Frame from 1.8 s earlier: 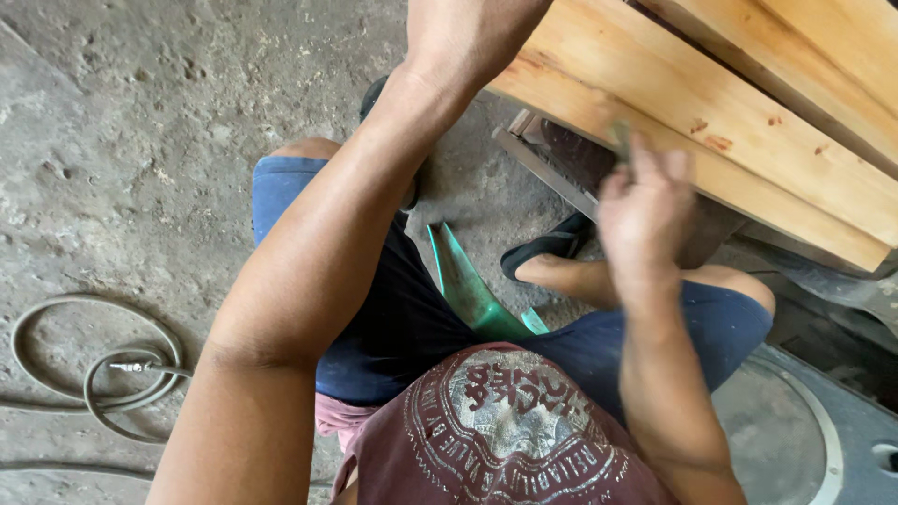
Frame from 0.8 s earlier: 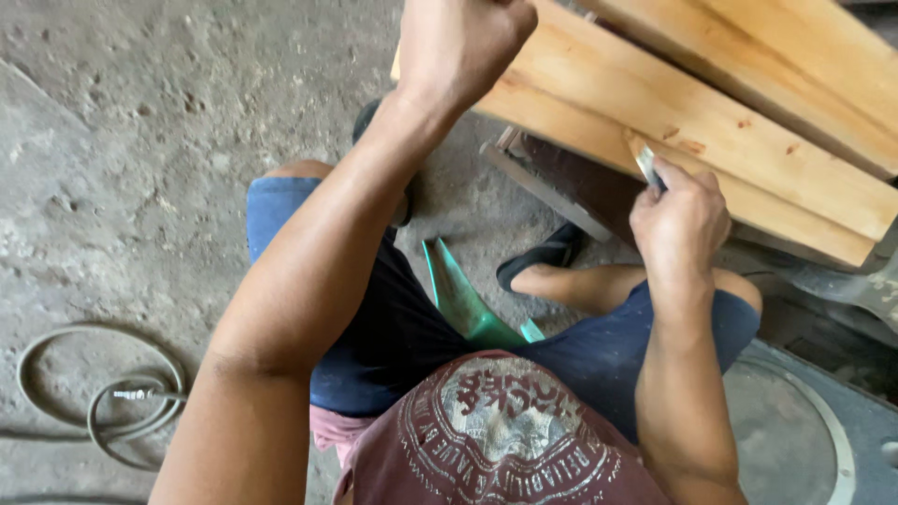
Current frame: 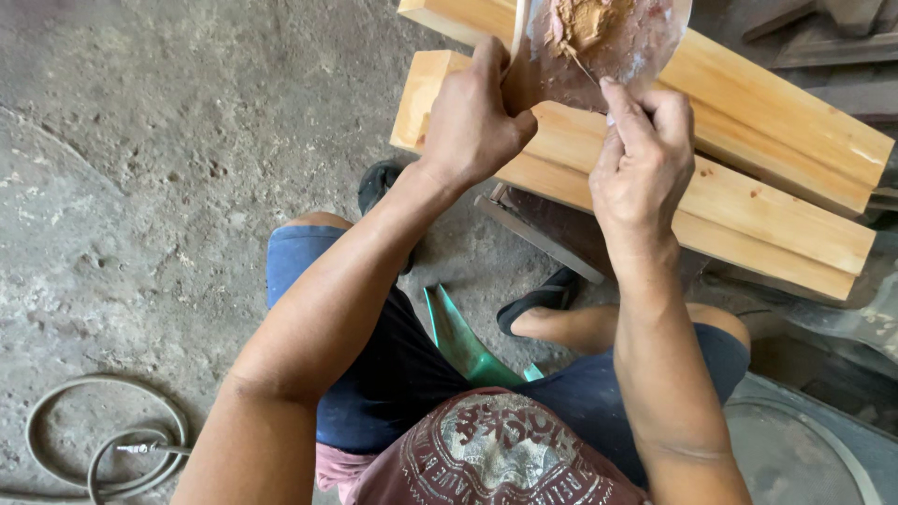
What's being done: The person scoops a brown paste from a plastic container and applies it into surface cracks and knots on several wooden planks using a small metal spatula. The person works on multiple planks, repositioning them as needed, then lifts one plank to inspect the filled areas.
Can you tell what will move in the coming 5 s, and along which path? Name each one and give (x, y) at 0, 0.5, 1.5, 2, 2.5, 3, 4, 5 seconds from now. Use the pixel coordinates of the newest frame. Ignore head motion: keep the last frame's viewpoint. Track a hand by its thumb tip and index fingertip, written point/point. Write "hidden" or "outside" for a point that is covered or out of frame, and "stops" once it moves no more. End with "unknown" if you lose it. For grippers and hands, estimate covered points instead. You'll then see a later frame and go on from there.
small metal spatula with dark handle: (591, 74) (603, 195) (614, 193) (592, 188) (617, 205) (653, 214) (668, 221) (672, 218)
flat plastic container with brown paste: (595, 39) (496, 79) (522, 93) hidden hidden hidden hidden hidden
left hand: (522, 109)/(500, 69) (501, 94)/(484, 74) (525, 105)/(509, 94) (625, 85)/(600, 93) (607, 101)/(588, 104) (603, 100)/(585, 102) unknown
right hand: (622, 123)/(606, 88) (626, 226)/(617, 201) (639, 220)/(622, 206) (624, 218)/(606, 197) (639, 234)/(619, 205) (673, 238)/(657, 217) (685, 236)/(673, 217) (686, 232)/(681, 217)

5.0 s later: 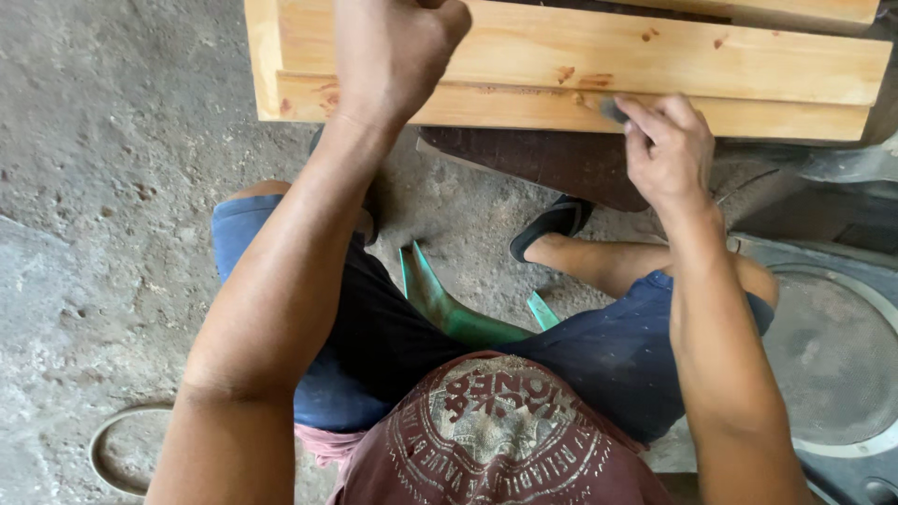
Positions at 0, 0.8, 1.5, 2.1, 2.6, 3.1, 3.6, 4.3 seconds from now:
small metal spatula with dark handle: (613, 111) (586, 105) (455, 105) (745, 78) outside outside outside outside
left hand: (450, 7)/(430, 25) (461, 8)/(439, 25) outside/(436, 12) (516, 17)/outside (547, 36)/outside (531, 67)/(507, 15) (538, 76)/(517, 28) (540, 84)/(513, 31)
right hand: (634, 123)/(623, 106) (607, 126)/(583, 100) (470, 123)/(477, 105) (743, 119)/(760, 78) (668, 42)/outside outside (657, 56)/(642, 21) (687, 47)/(685, 6)

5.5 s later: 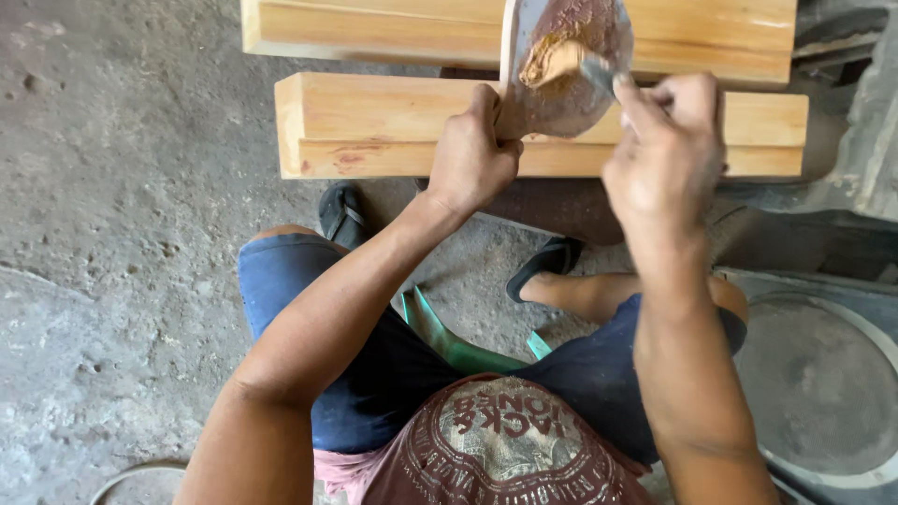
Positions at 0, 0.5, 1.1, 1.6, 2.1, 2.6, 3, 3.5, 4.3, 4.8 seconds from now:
small metal spatula with dark handle: (596, 73) (602, 79) (600, 84) (634, 123) (590, 138) (526, 163) (575, 166) (566, 164) (597, 169) (565, 173)
flat plastic container with brown paste: (564, 59) (582, 59) (579, 72) (575, 74) (561, 82) hidden hidden hidden (476, 87) hidden
left hand: (512, 141)/(498, 114) (522, 143)/(504, 107) (517, 155)/(497, 116) (511, 151)/(492, 117) (499, 133)/(480, 103) (428, 68)/(426, 96) (449, 65)/(439, 98) (462, 83)/(452, 113) (473, 98)/(461, 99) (464, 100)/(449, 119)
right hand: (617, 120)/(601, 107) (623, 114)/(618, 86) (619, 144)/(609, 104) (671, 154)/(658, 128) (623, 157)/(607, 139) (559, 190)/(541, 167) (595, 183)/(576, 166) (596, 186)/(571, 165) (617, 188)/(597, 164) (555, 199)/(554, 175)

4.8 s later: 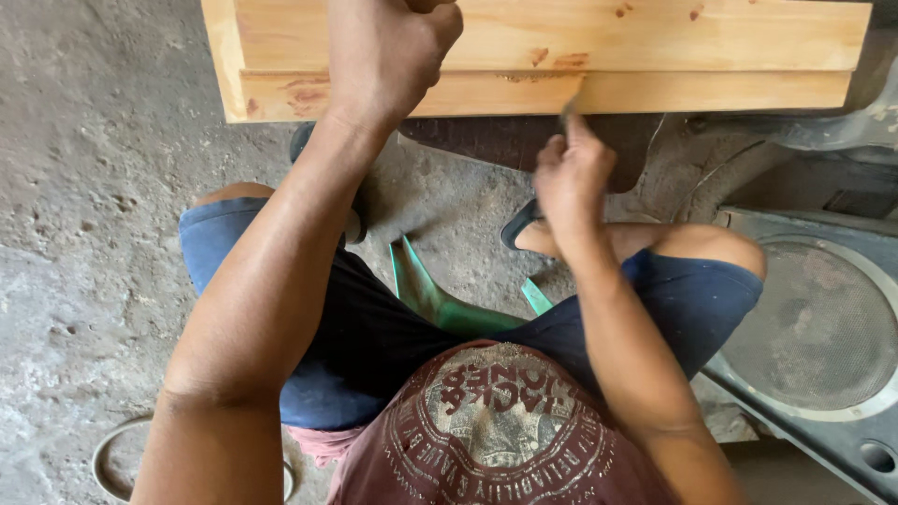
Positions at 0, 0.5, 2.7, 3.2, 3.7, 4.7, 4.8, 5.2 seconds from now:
small metal spatula with dark handle: (571, 107) (570, 116) (442, 117) (615, 98) (639, 92) (659, 127) (650, 134) (585, 108)
flat plastic container with brown paste: hidden hidden hidden outside outside outside outside (536, 5)
right hand: (558, 140)/(557, 110) (566, 148)/(561, 108) (474, 147)/(457, 113) (651, 131)/(633, 110) (670, 109)/(644, 95) (665, 146)/(680, 108) (650, 156)/(669, 117) (572, 156)/(595, 108)

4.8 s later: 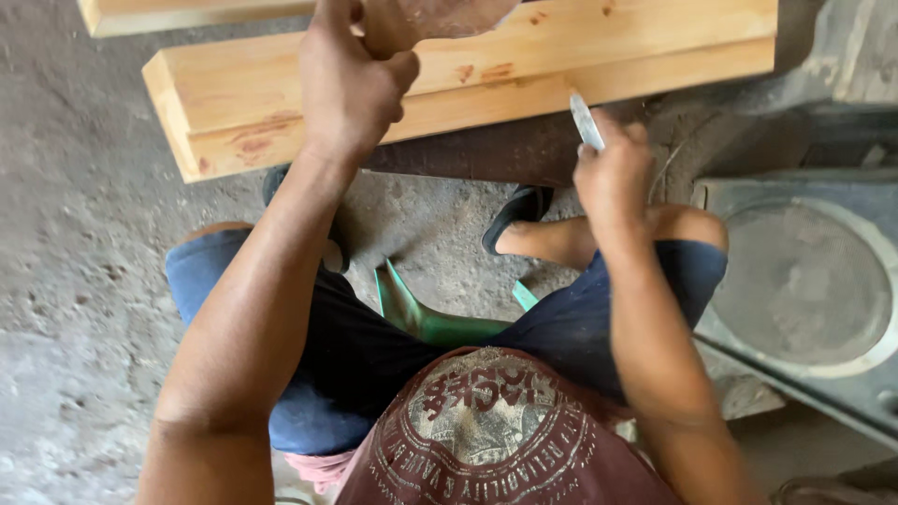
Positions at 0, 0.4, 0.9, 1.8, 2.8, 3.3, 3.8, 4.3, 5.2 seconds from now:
small metal spatula with dark handle: (585, 123) (518, 110) (554, 105) (629, 86) (576, 81) (599, 113) (532, 98) (622, 82) (606, 77)
flat plastic container with brown paste: (435, 17) (433, 27) (440, 28) outside (313, 169) outside outside outside outside
left hand: (401, 57)/(375, 16) (398, 64)/(374, 27) (406, 65)/(381, 28) (407, 85)/(384, 45) (357, 279)/(336, 265) (436, 61)/(409, 46) (462, 15)/(451, 15) (466, 31)/(452, 21) (480, 38)/(460, 28)
right hand: (590, 145)/(599, 105) (516, 157)/(528, 108) (554, 151)/(550, 99) (646, 110)/(633, 80) (594, 105)/(592, 92) (615, 131)/(613, 107) (530, 145)/(543, 103) (636, 106)/(629, 81) (625, 94)/(603, 87)

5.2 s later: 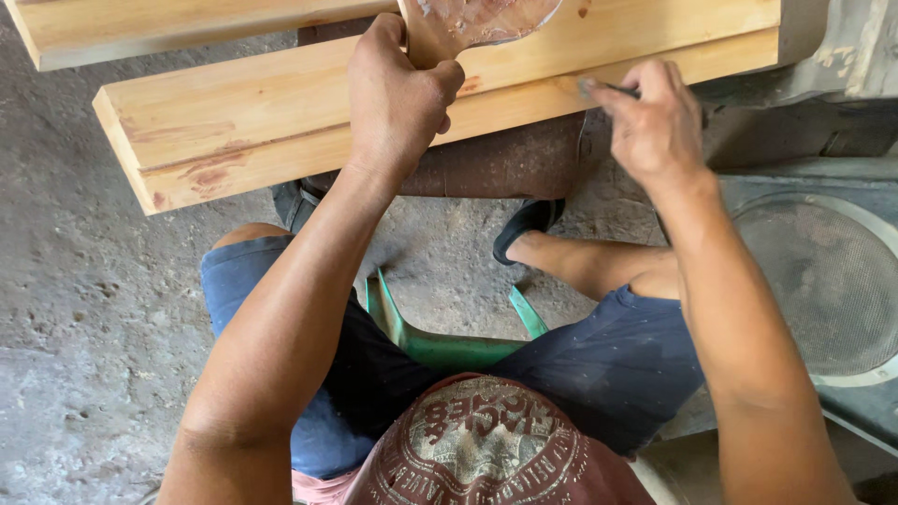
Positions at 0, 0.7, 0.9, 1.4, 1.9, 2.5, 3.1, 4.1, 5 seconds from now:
small metal spatula with dark handle: (598, 90) (638, 87) (594, 103) (614, 101) (631, 91) (633, 89) (685, 86) (646, 96) (615, 98)
flat plastic container with brown paste: (477, 18) (476, 16) (483, 19) (483, 16) (497, 13) (503, 14) (510, 16) (521, 15) (519, 14)
left hand: (450, 65)/(427, 55) (451, 65)/(430, 53) (454, 69)/(434, 53) (455, 72)/(439, 55) (465, 77)/(447, 64) (470, 81)/(450, 68) (473, 90)/(452, 79) (481, 92)/(464, 78) (479, 97)/(460, 84)
right hand: (619, 107)/(595, 101) (657, 107)/(642, 88) (599, 142)/(605, 93) (601, 131)/(610, 94) (646, 114)/(632, 95) (666, 100)/(635, 91) (694, 99)/(687, 72) (625, 128)/(627, 90) (600, 106)/(615, 86)

